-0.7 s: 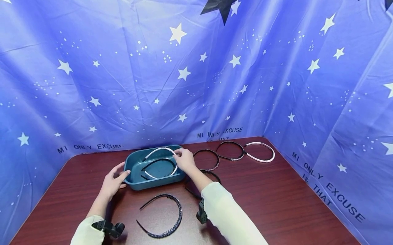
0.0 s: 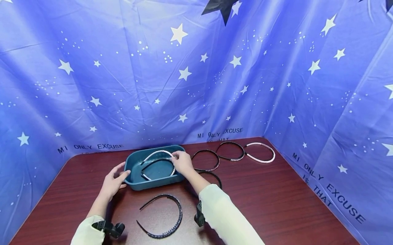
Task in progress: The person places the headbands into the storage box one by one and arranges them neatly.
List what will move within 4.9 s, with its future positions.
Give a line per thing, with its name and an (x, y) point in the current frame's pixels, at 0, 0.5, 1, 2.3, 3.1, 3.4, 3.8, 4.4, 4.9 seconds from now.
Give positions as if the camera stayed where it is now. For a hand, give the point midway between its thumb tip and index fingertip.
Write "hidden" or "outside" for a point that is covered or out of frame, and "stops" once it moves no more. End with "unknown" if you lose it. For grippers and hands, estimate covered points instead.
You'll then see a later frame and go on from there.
right hand: (173, 157) (172, 158) (173, 158) (173, 159) (171, 158) (172, 157) (174, 158) (182, 162) (196, 164)

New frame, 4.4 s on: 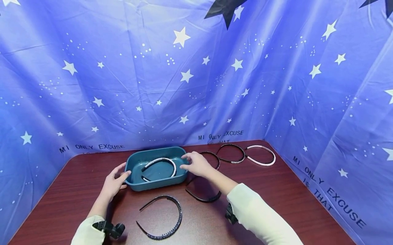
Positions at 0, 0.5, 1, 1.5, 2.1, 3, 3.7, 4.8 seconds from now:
black toothed headband: (204, 188) (204, 188) (204, 188) (204, 188) (204, 188) (204, 188) (208, 188) (213, 177)
right hand: (183, 164) (197, 165) (209, 171) (219, 176) (220, 182) (220, 182) (222, 180) (229, 169)

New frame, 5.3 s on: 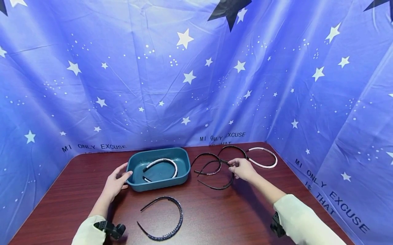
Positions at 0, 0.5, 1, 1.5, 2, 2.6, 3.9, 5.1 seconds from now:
black toothed headband: (216, 175) (215, 172) (215, 170) (214, 166) (211, 164) (207, 162) (194, 160) (184, 161)
right hand: (232, 167) (232, 165) (232, 163) (231, 159) (228, 157) (222, 155) (210, 153) (199, 153)

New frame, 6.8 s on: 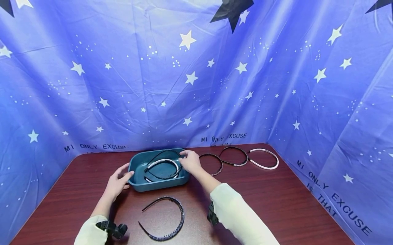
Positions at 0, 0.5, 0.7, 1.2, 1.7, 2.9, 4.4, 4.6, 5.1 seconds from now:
black toothed headband: (165, 165) (163, 167) (162, 167) (162, 167) (162, 168) (161, 169) (160, 173) stops
right hand: (181, 157) (179, 159) (178, 159) (178, 160) (178, 161) (177, 162) (178, 165) (179, 166) (183, 174)

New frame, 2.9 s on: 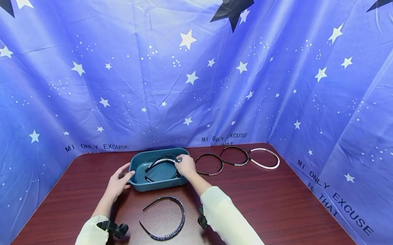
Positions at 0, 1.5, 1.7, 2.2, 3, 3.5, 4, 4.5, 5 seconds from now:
right hand: (178, 161) (179, 165) (180, 166) (184, 173) (185, 191) (181, 203) (179, 206) (179, 204) (182, 201)

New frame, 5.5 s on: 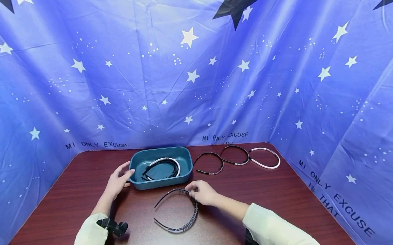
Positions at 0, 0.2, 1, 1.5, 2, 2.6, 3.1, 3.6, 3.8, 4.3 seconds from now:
dark blue patterned headband: (177, 211) (180, 209) (195, 200) (204, 190) (208, 183) (202, 174) (195, 168) (186, 165) (182, 164) (176, 162)
right hand: (190, 194) (193, 192) (207, 183) (215, 175) (219, 168) (215, 161) (207, 156) (199, 153) (196, 152) (191, 150)

